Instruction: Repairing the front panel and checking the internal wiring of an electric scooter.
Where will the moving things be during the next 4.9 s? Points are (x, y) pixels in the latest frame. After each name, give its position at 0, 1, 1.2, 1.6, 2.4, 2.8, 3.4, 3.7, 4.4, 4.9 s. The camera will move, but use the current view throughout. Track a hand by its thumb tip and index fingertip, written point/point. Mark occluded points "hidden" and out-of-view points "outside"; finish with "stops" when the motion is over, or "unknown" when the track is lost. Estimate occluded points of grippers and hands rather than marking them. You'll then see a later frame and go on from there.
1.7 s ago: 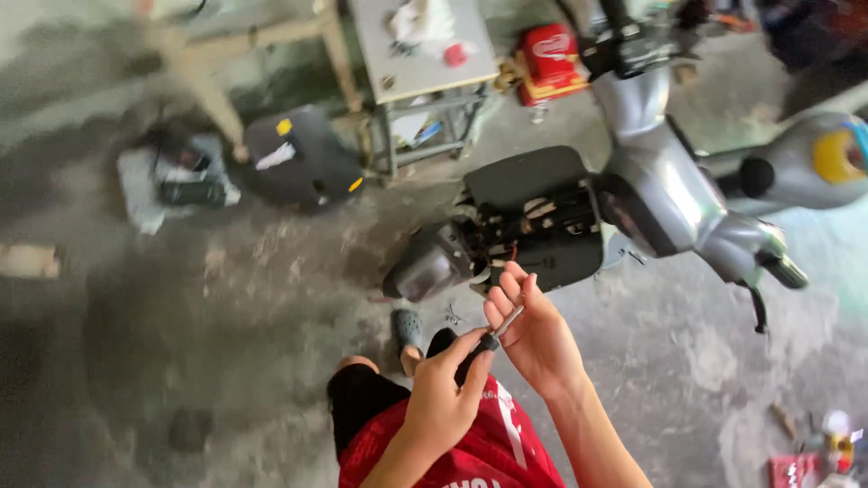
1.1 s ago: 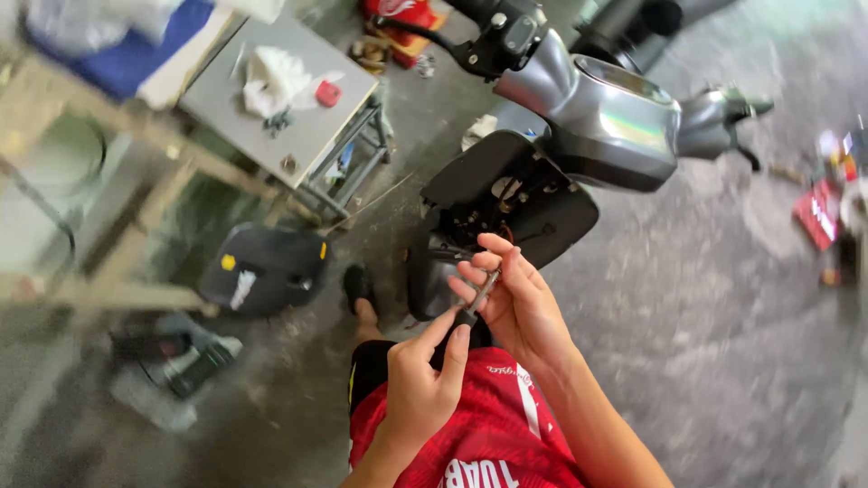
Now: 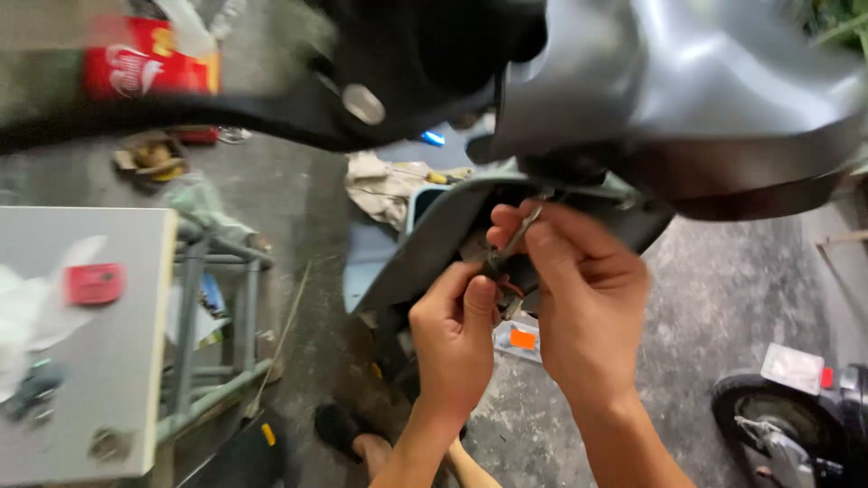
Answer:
black-handled screwdriver: (492, 262) (477, 274) (477, 273) (485, 284) (497, 403) (501, 404) (461, 298) (453, 297) stops
left hand: (486, 276)/(497, 282) (463, 283)/(486, 282) (463, 283)/(486, 283) (453, 297)/(454, 283) (506, 287)/(466, 236) (490, 281)/(482, 237) (462, 320)/(457, 295) (455, 318)/(449, 290) (443, 318)/(441, 283) (428, 311)/(458, 290)
right hand: (543, 229)/(531, 206) (507, 261)/(515, 238) (506, 261)/(512, 243) (510, 275)/(521, 249) (501, 377)/(503, 357) (505, 382)/(508, 365) (483, 268)/(484, 258) (482, 269)/(485, 261) (461, 273)/(468, 262) (451, 264)/(448, 249)

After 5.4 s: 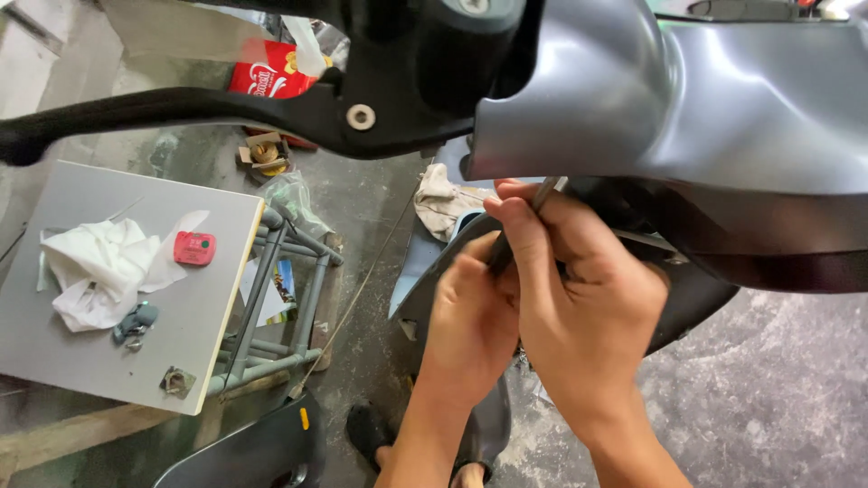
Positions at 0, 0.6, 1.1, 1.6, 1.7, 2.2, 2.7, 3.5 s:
black-handled screwdriver: (506, 244) (577, 195) (583, 129) (594, 100) (594, 90) (570, 111) (569, 111) (550, 108)
silver scooter handlebar assembly: (746, 136) (746, 136) (746, 136) (746, 136) (746, 136) (746, 136) (746, 136) outside
left hand: (469, 255)/(521, 228) (487, 247)/(547, 236) (516, 166)/(514, 139) (547, 167)/(550, 140) (540, 167)/(567, 130) (526, 156)/(542, 134) (545, 174)/(549, 158) (509, 129)/(564, 134)
right hand: (516, 207)/(514, 189) (566, 204)/(562, 166) (583, 123)/(595, 89) (597, 115)/(604, 74) (583, 111)/(587, 82) (572, 111)/(571, 78) (564, 114)/(566, 83) outside

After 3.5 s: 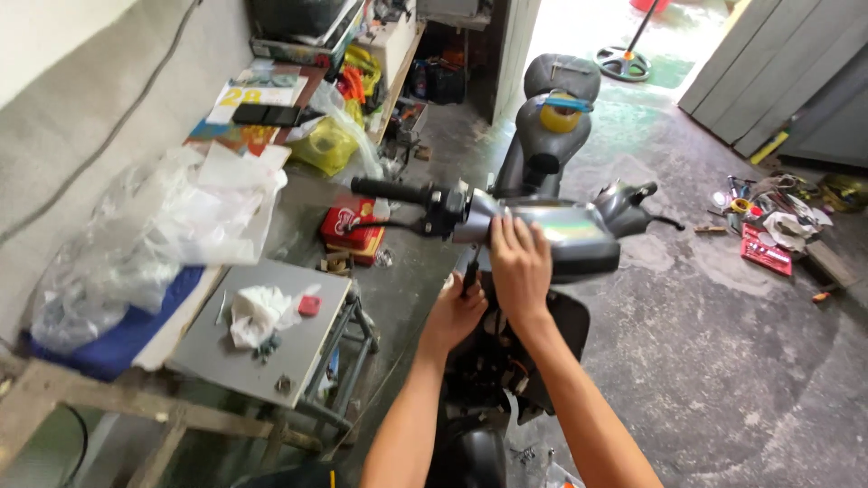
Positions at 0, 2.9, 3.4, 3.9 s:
black-handled screwdriver: (472, 270) (484, 219) (464, 275) hidden
left hand: (456, 275)/(477, 280) (495, 222)/(478, 227) (471, 291)/(454, 295) outside

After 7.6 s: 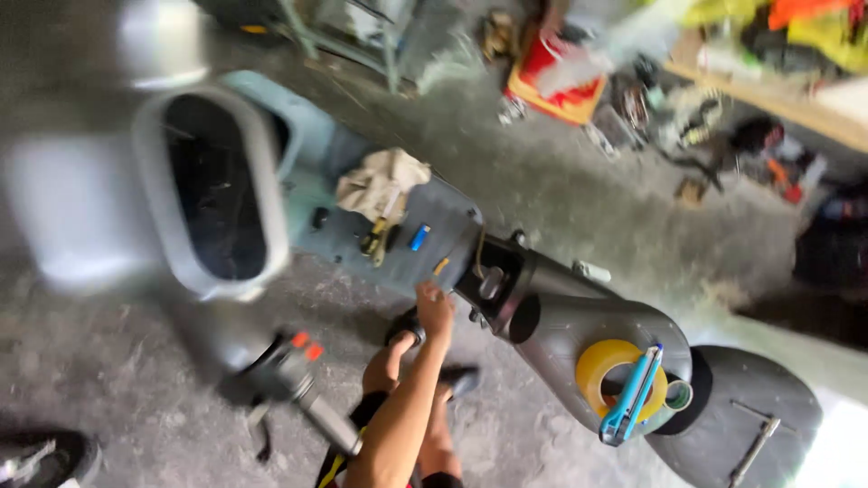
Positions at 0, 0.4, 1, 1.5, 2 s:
silver scooter handlebar assembly: (163, 197) (157, 123) (146, 100) (153, 120) (146, 138)
left hand: (440, 288)/(434, 281) (308, 379)/(334, 365) (154, 422)/(116, 431) outside/(92, 486) (356, 476)/(361, 454)

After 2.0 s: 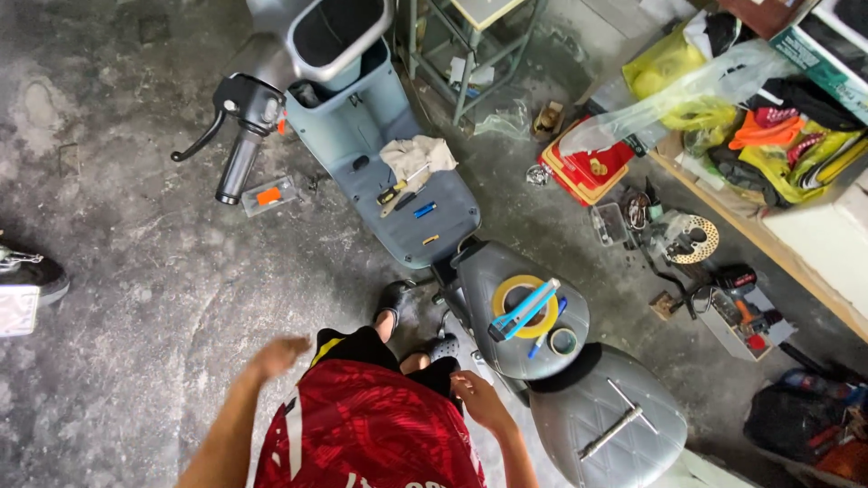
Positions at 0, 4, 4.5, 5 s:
right hand: (455, 381)/(451, 377) (149, 275)/(156, 283) (175, 168)/(204, 175) (205, 154)/(209, 161)

